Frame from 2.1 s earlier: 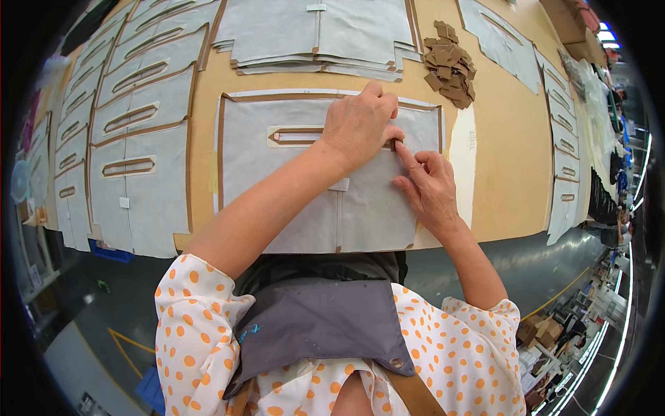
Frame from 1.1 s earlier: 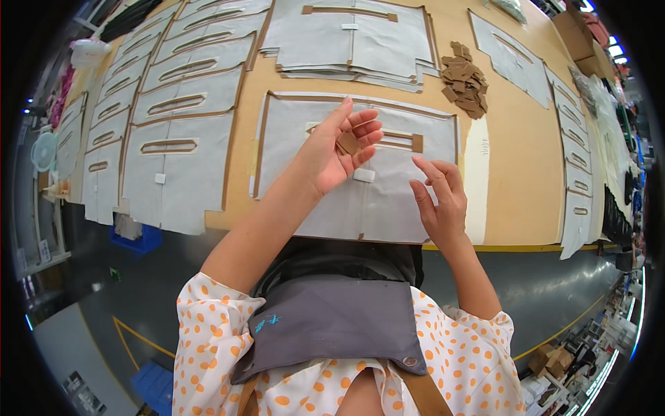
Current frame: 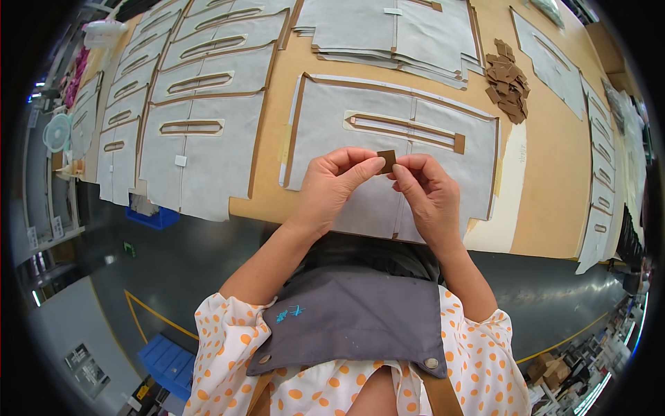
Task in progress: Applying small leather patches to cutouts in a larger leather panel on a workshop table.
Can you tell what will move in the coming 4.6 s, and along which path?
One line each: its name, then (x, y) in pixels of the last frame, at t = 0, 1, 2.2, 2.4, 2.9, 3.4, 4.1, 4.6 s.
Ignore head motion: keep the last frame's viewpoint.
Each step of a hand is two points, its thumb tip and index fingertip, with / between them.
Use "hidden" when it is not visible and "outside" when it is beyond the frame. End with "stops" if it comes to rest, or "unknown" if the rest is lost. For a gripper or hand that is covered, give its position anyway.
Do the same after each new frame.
small brown leather patch: (386, 161) (345, 128) (343, 127) (344, 127) (343, 126) (344, 125) (347, 122) (348, 120)
left hand: (376, 162)/(380, 161) (337, 124)/(333, 126) (335, 121)/(331, 122) (337, 120)/(331, 123) (335, 120)/(329, 125) (335, 120)/(330, 123) (339, 120)/(330, 119) (344, 119)/(330, 114)
right hand: (396, 169)/(394, 162) (369, 177)/(364, 151) (368, 176)/(364, 151) (368, 176)/(364, 151) (367, 174)/(364, 151) (364, 179)/(363, 149) (346, 174)/(350, 131) (350, 172)/(352, 133)

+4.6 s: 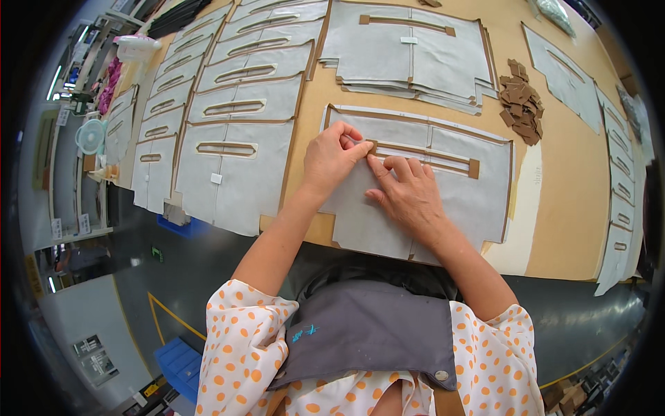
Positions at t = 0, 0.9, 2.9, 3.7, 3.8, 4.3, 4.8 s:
grey-backed brown leather panel with slot: (418, 182) (418, 182) (443, 166) (410, 191) (414, 191) (416, 179) (410, 36)
small brown leather patch: (372, 147) (369, 151) (356, 125) hidden hidden hidden (354, 6)
left hand: (367, 146)/(355, 141) (369, 173)/(369, 143) (309, 126)/(306, 107) (309, 219)/(348, 208) (308, 218)/(352, 209) (296, 166)/(300, 158) outside/(316, 2)
right hand: (372, 196)/(374, 160) (462, 193)/(471, 166) (557, 206)/(563, 193) (490, 242)/(472, 222) (492, 243)/(468, 224) (515, 208)/(512, 190) (494, 29)/(493, 31)

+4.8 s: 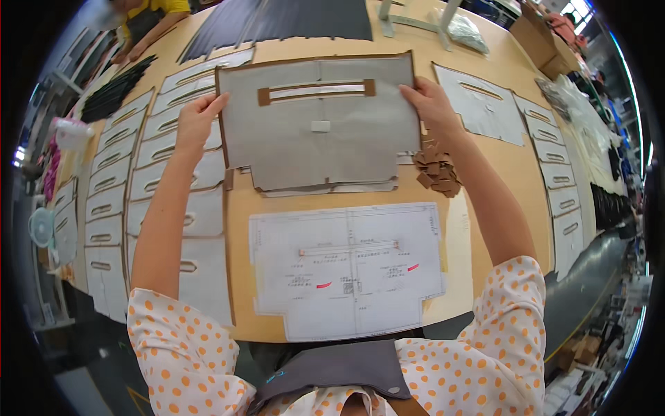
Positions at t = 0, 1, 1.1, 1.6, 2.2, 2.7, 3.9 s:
grey-backed brown leather panel with slot: (321, 121) (325, 140) stops
grey-backed brown leather panel with slot: (482, 104) (564, 148) (570, 160) (445, 301) (411, 278) (354, 263) (351, 274)
small brown leather patch: (264, 97) (280, 110) (280, 110) (280, 110) (280, 110) hidden hidden
left hand: (228, 93)/(229, 94) (336, 404)/(323, 408) (344, 375)/(329, 386) (334, 257)/(352, 250) (336, 274)/(337, 269) (256, 266)/(246, 258) (274, 270)/(290, 253)
right hand: (405, 87)/(405, 87) (606, 143)/(605, 137) (611, 151)/(609, 144) (389, 311)/(400, 294) (486, 264)/(489, 268) (438, 252)/(443, 250) (438, 254)/(446, 240)

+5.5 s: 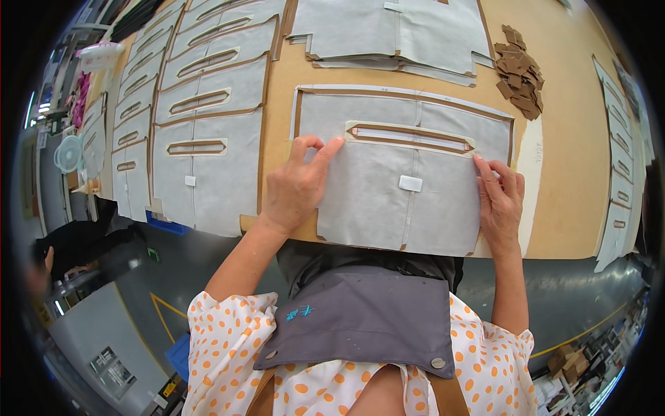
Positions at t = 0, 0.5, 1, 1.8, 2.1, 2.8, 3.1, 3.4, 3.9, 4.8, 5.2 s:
small brown leather patch: hidden (346, 181) (415, 191) (487, 165) (482, 154) (470, 151) stops
left hand: (316, 163)/(340, 140) (318, 130)/(372, 132) (379, 141)/(434, 148) (456, 204)/(459, 187) (445, 193)/(460, 169) (444, 193)/(459, 170) stops
right hand: (479, 181)/(476, 158) (484, 184)/(492, 166) (423, 203)/(428, 190) (501, 163)/(496, 164) (493, 145)/(491, 151) (476, 141)/(480, 149) stops

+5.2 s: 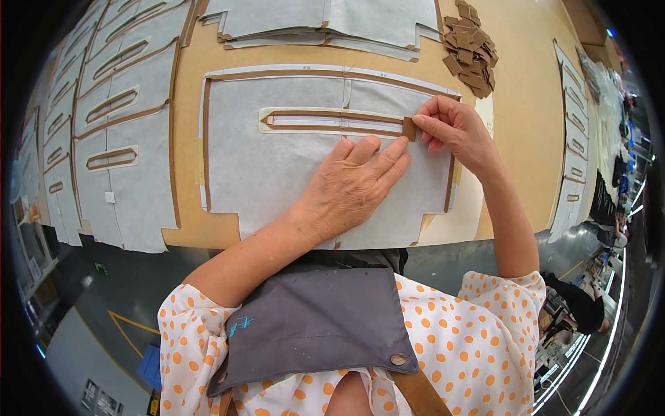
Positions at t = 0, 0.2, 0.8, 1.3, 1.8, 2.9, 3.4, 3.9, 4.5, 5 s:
handful of brown leather patches: hidden hidden hidden hidden hidden hidden (459, 42) (464, 58) (337, 164) (301, 183)
left hand: (380, 177)/(399, 158) (381, 179)/(400, 158) (381, 179)/(400, 159) (382, 175)/(400, 157) (401, 114)/(401, 94) (371, 135)/(365, 113) (361, 142)/(357, 120) (390, 88)/(388, 68) (322, 122)/(353, 112) (287, 137)/(306, 143)
right hand: (416, 116)/(420, 124) (417, 117)/(420, 124) (415, 117)/(421, 124) (413, 116)/(425, 120) (404, 169)/(407, 134) (448, 39)/(467, 28) (453, 39)/(461, 34) (465, 65)/(460, 57) (362, 155)/(359, 144) (381, 144)/(386, 135)

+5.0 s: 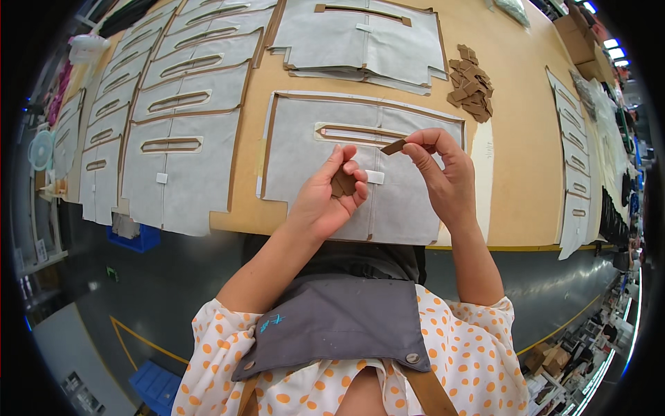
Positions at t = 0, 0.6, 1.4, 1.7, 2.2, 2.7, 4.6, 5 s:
handful of brown leather patches: (343, 183) (314, 175) (268, 139) (279, 133) (280, 129) (282, 126) (282, 126) (290, 129)
small brown leather patch: (394, 147) (358, 172) (306, 142) (316, 138) (316, 141) (315, 141) (317, 137) (318, 136)
left hand: (334, 146)/(349, 152) (348, 163)/(350, 177) (298, 136)/(297, 138) (307, 133)/(305, 137) (306, 135)/(301, 138) (307, 133)/(301, 137) (312, 132)/(302, 133) (315, 133)/(304, 133)
right hand: (406, 147)/(409, 143) (377, 181)/(370, 178) (346, 192)/(339, 160) (347, 189)/(340, 161) (347, 190)/(340, 161) (345, 190)/(339, 160) (324, 184)/(324, 145) (327, 181)/(326, 144)

